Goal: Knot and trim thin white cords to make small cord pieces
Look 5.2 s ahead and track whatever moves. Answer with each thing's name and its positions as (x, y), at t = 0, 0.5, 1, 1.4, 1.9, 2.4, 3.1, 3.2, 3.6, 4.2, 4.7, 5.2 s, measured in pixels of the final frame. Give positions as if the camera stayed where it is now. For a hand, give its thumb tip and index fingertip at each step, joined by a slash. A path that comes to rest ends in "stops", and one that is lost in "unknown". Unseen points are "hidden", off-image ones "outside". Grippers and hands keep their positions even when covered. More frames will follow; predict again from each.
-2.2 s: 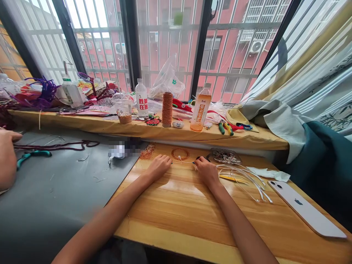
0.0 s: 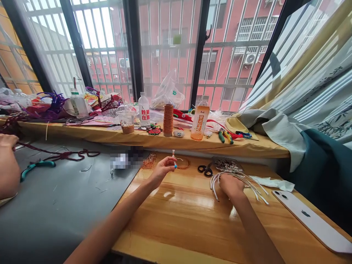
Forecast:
short white cord piece: (174, 155) (174, 159) (178, 159) (177, 164) (174, 161) (175, 161) (176, 162) (176, 162) (178, 164) (182, 167) (192, 165) (179, 162)
yellow tweezers: (224, 175) (220, 165) (218, 156) (270, 193) (186, 172) (185, 171) (184, 172) (184, 172) (186, 171) (183, 181) (187, 180) (181, 174)
bunch of white cords: (239, 180) (235, 175) (229, 168) (223, 175) stops
left hand: (176, 168)/(176, 161) (175, 165)/(178, 162) (179, 168)/(183, 167) (176, 170)/(181, 170) (173, 168)/(180, 165) (173, 168)/(181, 167) (174, 170)/(182, 168) (175, 170)/(182, 168) (178, 166)/(178, 173) (184, 176)/(183, 178) (186, 181)/(187, 177) (181, 173)/(180, 167)
right hand: (227, 181)/(225, 180) (233, 173)/(237, 170) (221, 158)/(220, 157) (247, 170)/(247, 159) (188, 173)/(186, 170) (193, 172)/(187, 167) (190, 173)/(186, 171) (190, 173)/(186, 171) (192, 173)/(188, 172) (185, 181)/(189, 189) (188, 185)/(195, 187) (188, 176)/(184, 177)

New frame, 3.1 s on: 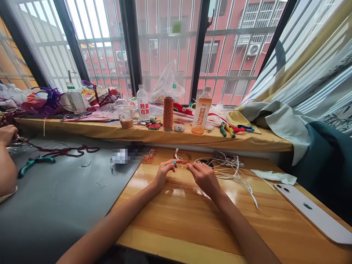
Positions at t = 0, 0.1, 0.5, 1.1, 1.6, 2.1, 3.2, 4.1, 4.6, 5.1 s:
short white cord piece: (177, 157) (177, 157) (179, 159) (184, 162) (193, 160) (181, 157) (173, 168) stops
yellow tweezers: (185, 166) (186, 166) (188, 166) (187, 176) (190, 175) (185, 169) (178, 177) (186, 175) (178, 174) (178, 173)
left hand: (175, 164)/(183, 163) (176, 164)/(183, 163) (179, 160)/(179, 168) (185, 170)/(185, 172) (188, 175)/(189, 172) (183, 168)/(182, 161) (177, 161)/(177, 162) stops
right hand: (192, 168)/(187, 165) (192, 168)/(188, 166) (193, 168)/(189, 166) (186, 175)/(190, 184) (190, 179)/(197, 182) (189, 171)/(185, 171) (184, 181)/(179, 181) (180, 175)/(178, 175) stops

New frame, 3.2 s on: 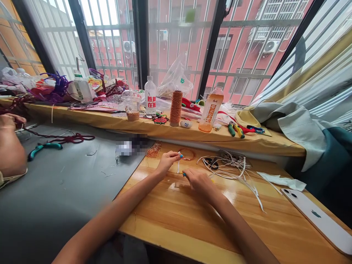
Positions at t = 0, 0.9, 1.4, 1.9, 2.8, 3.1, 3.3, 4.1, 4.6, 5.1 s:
yellow tweezers: (183, 173) (191, 172) (183, 170) (184, 170) (186, 166) stops
right hand: (188, 177)/(184, 177) (186, 171)/(183, 171) (187, 172)/(183, 171) (185, 171)/(183, 169) (190, 168)/(186, 166) (189, 167)/(187, 163) (192, 169)/(184, 164) (190, 170)/(185, 167) (192, 170)/(185, 169) (186, 169)/(183, 166)

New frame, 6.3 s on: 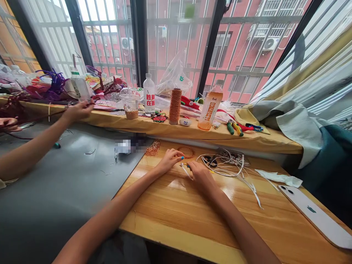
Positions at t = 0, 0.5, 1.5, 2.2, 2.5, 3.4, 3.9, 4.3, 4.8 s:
short white cord piece: (184, 168) (188, 164) (189, 175) (186, 177) (185, 177) (176, 174) stops
black scissors: (210, 161) (210, 161) (210, 160) (203, 150) (202, 134) (193, 163) (173, 141) (190, 158) (200, 168)
yellow tweezers: (189, 167) (193, 166) (237, 186) stops
left hand: (184, 158)/(185, 159) (187, 163)/(187, 165) (185, 169)/(185, 173) (184, 171)/(186, 172) (182, 172)/(186, 174) (187, 163)/(191, 147) (169, 142)/(171, 144) (185, 159)/(181, 161) (175, 178)/(176, 176)
right hand: (190, 171)/(186, 167) (190, 166)/(186, 168) (215, 155)/(209, 155) (209, 148)/(205, 146) (204, 136)/(200, 136) (194, 165)/(198, 168) (198, 130)/(189, 132) (197, 140)/(197, 153) (195, 150)/(196, 161)

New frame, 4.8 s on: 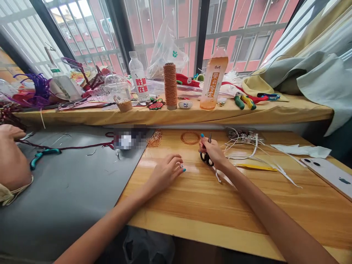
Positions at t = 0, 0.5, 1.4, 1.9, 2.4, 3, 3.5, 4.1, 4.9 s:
black scissors: (207, 154) (193, 159) (183, 158) (179, 160) (180, 156) (184, 155) stops
left hand: (181, 168)/(182, 165) (178, 168)/(177, 171) stops
right hand: (199, 134)/(203, 146) (190, 137)/(192, 151) (173, 141)/(180, 153) (174, 141)/(180, 154) (171, 142)/(179, 154) (174, 141)/(181, 152) (175, 139)/(183, 151) (177, 139)/(183, 151) (173, 139)/(181, 151)

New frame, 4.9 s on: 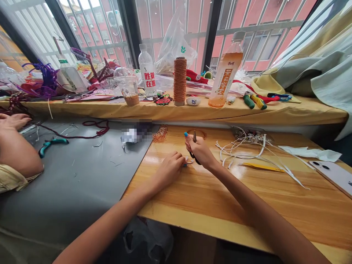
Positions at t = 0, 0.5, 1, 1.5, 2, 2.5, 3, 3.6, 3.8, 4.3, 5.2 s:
short white cord piece: (189, 161) (189, 162) (189, 163) (188, 163) (191, 161) (191, 160) (192, 137) (194, 137) (195, 137) (195, 139) (196, 145)
black scissors: (194, 151) (196, 153) (197, 152) (195, 156) (217, 134) (216, 132) stops
yellow tweezers: (261, 166) (261, 166) (261, 166) (261, 166) (261, 166) (239, 149) (219, 132) (211, 147) (206, 149) stops
left hand: (182, 163)/(184, 167) (182, 163)/(184, 167) (182, 163)/(184, 167) (183, 163)/(184, 167) (186, 163)/(187, 159) (188, 158)/(188, 158) (193, 137)/(193, 137) (194, 140)/(197, 140) (193, 140)/(197, 141) (195, 143)/(199, 145) (194, 141)/(197, 142)
right hand: (184, 135)/(190, 147) (185, 136)/(191, 148) (187, 136)/(193, 147) (187, 137)/(193, 150) (214, 133)/(219, 122) unknown

